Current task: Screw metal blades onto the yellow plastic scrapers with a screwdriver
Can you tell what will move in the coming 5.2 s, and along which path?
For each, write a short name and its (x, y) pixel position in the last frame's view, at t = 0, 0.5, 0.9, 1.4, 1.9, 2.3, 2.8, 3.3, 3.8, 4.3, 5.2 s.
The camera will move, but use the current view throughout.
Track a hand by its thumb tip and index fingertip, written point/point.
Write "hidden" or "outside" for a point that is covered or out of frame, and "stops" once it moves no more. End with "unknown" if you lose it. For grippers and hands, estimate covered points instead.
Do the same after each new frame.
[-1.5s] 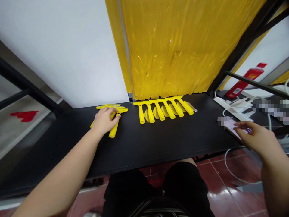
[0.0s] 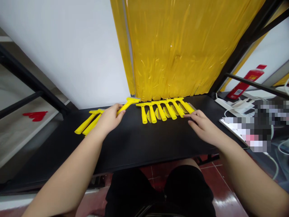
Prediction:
yellow plastic scraper: (126, 106) (145, 117) (148, 130) stops
small screwdriver: hidden (165, 98) (159, 108) (155, 115) stops
left hand: (124, 111)/(123, 108) (139, 120)/(143, 117) (141, 132)/(148, 130) (142, 133)/(149, 130) (142, 133)/(149, 130) (142, 134)/(149, 131) (142, 134)/(148, 131) (142, 134)/(149, 130) (142, 134)/(149, 130) (144, 134)/(147, 133) (144, 136)/(146, 133)
right hand: (189, 120)/(183, 118) (165, 93)/(169, 88) (157, 107)/(160, 102) (152, 114)/(154, 110) (152, 114)/(155, 110) (152, 113)/(156, 111) (153, 112)/(152, 112) (155, 106)/(152, 109) stops

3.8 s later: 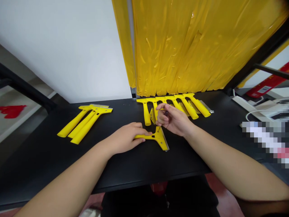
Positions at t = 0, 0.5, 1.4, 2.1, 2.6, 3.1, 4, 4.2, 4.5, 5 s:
small screwdriver: (162, 121) (162, 121) (163, 121) (161, 121) (161, 119) (165, 124) (169, 130) stops
left hand: (144, 140)/(154, 135) (147, 141)/(150, 139) stops
right hand: (164, 104)/(160, 110) (164, 104)/(162, 110) (165, 105)/(161, 112) (162, 108)/(161, 116) (163, 105)/(160, 116) (164, 107)/(162, 122) (172, 118)/(172, 125) (171, 120)/(171, 126) stops

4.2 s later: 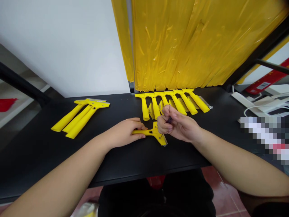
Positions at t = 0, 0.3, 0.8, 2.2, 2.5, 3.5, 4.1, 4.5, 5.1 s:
small screwdriver: (167, 124) (167, 123) (166, 124) (163, 128) (164, 129) (168, 129) (169, 126) (164, 128) (164, 127)
right hand: (170, 112)/(170, 119) (169, 111)/(169, 118) (168, 112)/(170, 119) (160, 131)/(167, 126) (162, 132)/(170, 129) (168, 122)/(167, 134) (169, 109)/(164, 123) (168, 111)/(166, 122) (168, 113)/(166, 115)

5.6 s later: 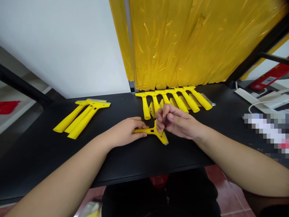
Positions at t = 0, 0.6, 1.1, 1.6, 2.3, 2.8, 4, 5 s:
yellow plastic scraper: (150, 131) (150, 131) (150, 131) (142, 121) (149, 122) (150, 124) (140, 111) (145, 117)
small screwdriver: (165, 126) (171, 123) (171, 122) (180, 104) (171, 118) (168, 115) (171, 109) (168, 114)
left hand: (147, 135)/(148, 133) (148, 135)/(148, 133) (147, 134)/(148, 133) (140, 126)/(141, 123) (145, 127)/(149, 121) (145, 128)/(150, 122) (137, 116)/(138, 110) (143, 122)/(144, 115)
right hand: (168, 117)/(168, 121) (170, 106)/(167, 124) (172, 105)/(164, 116) (188, 85)/(180, 94) (156, 120)/(158, 110) (156, 120)/(156, 117) (161, 110)/(160, 108) (158, 124)/(159, 112)

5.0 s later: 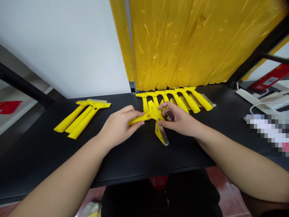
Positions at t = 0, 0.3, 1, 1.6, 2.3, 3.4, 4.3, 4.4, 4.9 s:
yellow plastic scraper: (145, 117) (145, 117) (135, 107) (160, 117) hidden (187, 100) stops
small screwdriver: (168, 113) (170, 115) (167, 125) hidden hidden hidden hidden hidden hidden
metal blade with yellow clamp plate: (162, 134) (162, 134) (162, 135) (165, 137) (163, 134) (139, 131) (141, 111) stops
left hand: (143, 122)/(144, 115) (143, 122)/(144, 115) (135, 113)/(132, 109) (156, 123)/(157, 120) (157, 139)/(162, 137) (135, 135)/(139, 137) (138, 114)/(143, 114) (137, 112)/(143, 110) unknown
right hand: (158, 124)/(159, 111) (158, 122)/(159, 121) (158, 133)/(158, 132) (162, 106)/(169, 112) unknown

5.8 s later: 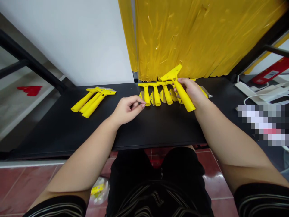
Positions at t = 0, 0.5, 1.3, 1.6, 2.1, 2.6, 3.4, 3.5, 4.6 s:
yellow plastic scraper: (182, 91) (177, 93) (136, 87) (128, 95) (130, 94) (133, 94) stops
yellow plastic scraper: (96, 103) (96, 103) (96, 103) (96, 103) (96, 103) (96, 103) (96, 103) (93, 104) (123, 90)
small screwdriver: hidden hidden (170, 89) (172, 89) (174, 88) (176, 87) (188, 87) stops
left hand: (145, 106)/(145, 106) (146, 107)/(147, 108) (142, 103)/(139, 98) (132, 102)/(127, 96) (132, 99)/(130, 95) (137, 98)/(134, 95) (130, 91)/(128, 90) (124, 90)/(123, 88) (127, 92)/(131, 85)
right hand: (177, 80)/(174, 84) (172, 82)/(173, 85) (160, 92)/(164, 92) (164, 90)/(168, 89) (165, 89)/(169, 90) (167, 87)/(171, 88) (187, 73)/(187, 74) stops

